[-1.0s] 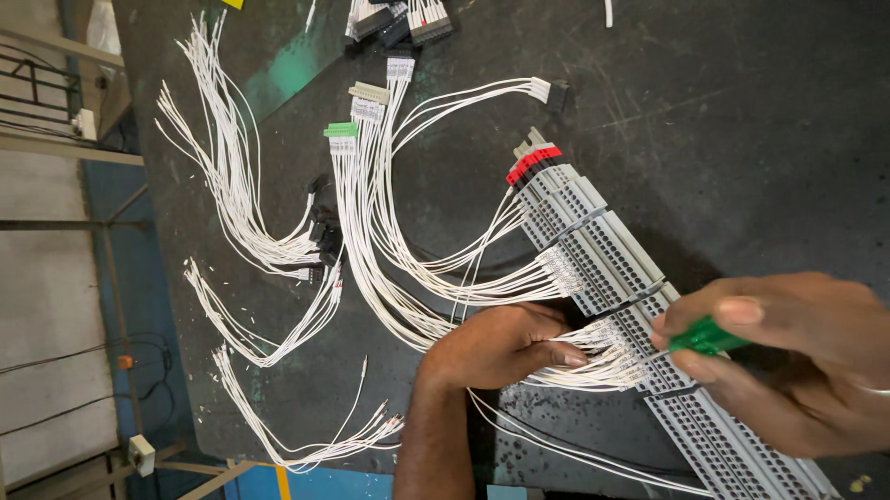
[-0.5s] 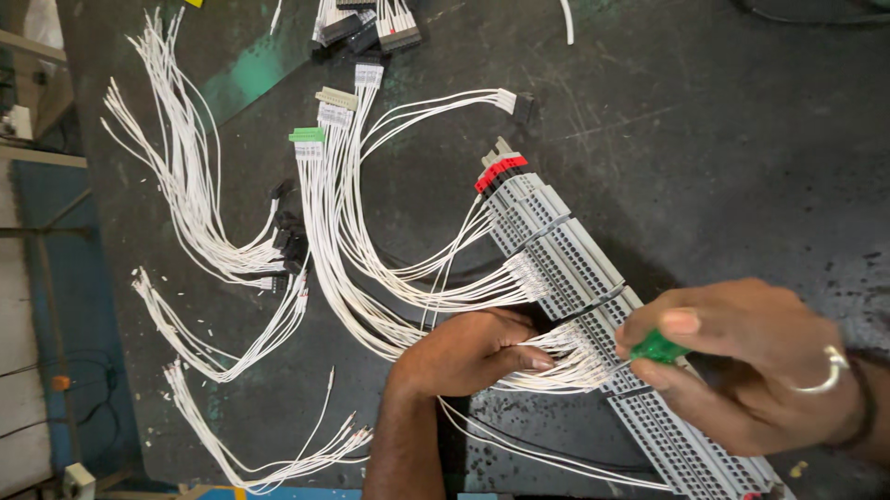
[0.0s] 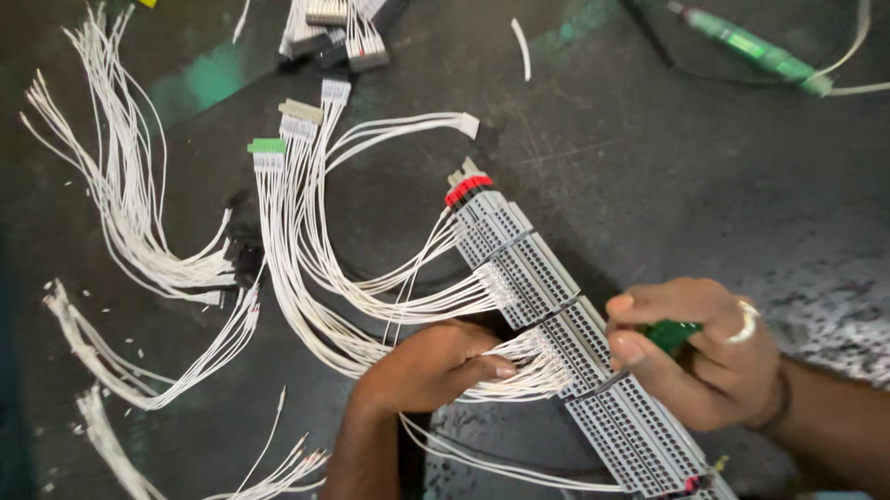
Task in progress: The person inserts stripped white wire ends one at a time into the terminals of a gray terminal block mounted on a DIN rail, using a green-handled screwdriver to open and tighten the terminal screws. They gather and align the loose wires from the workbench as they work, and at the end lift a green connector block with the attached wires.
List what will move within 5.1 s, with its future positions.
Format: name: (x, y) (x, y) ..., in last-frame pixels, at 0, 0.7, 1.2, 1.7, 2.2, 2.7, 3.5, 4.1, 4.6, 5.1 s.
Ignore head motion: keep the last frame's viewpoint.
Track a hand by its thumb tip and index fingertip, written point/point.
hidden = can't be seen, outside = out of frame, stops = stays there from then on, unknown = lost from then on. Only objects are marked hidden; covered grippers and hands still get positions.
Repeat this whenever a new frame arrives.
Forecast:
green-handled screwdriver: (659, 337) (687, 288) (616, 288) (628, 304) (620, 298) stops
gray wired terminal block on DIN rail: (584, 367) (558, 326) (522, 325) stops
long green connector with white wires: hidden hidden hidden hidden hidden hidden hidden (568, 235) (406, 241) (418, 306)
left hand: (509, 374)/(493, 372) (498, 306)/(496, 292) (488, 302)/(470, 258) (512, 317)/(492, 274) (506, 314)/(490, 276) (523, 314)/(503, 271) (557, 336)/(539, 298) (555, 282)/(567, 269) (277, 288)/(328, 237) (433, 310)/(316, 225)
right hand: (624, 341)/(627, 301) (629, 233)/(645, 186) (584, 232)/(576, 205) (597, 227)/(591, 208) (654, 153)/(668, 147) (885, 72)/outside (558, 187)/(543, 175) (511, 204)/(485, 197) (780, 84)/(746, 143) (740, 349)/(706, 386)

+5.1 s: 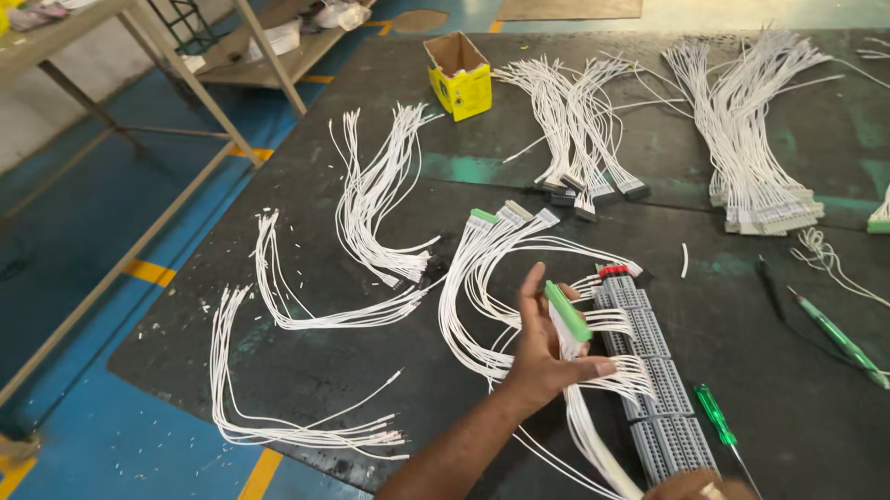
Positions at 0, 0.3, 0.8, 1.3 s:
long green connector with white wires: (573, 354) (573, 349) (589, 379) (571, 370)
left hand: (597, 356)/(547, 271) (570, 318)/(598, 290) (608, 363)/(618, 324) (584, 335)/(585, 317)
right hand: (800, 496)/outside (786, 438)/(751, 471) (731, 401)/(697, 407) (670, 429)/(661, 416)

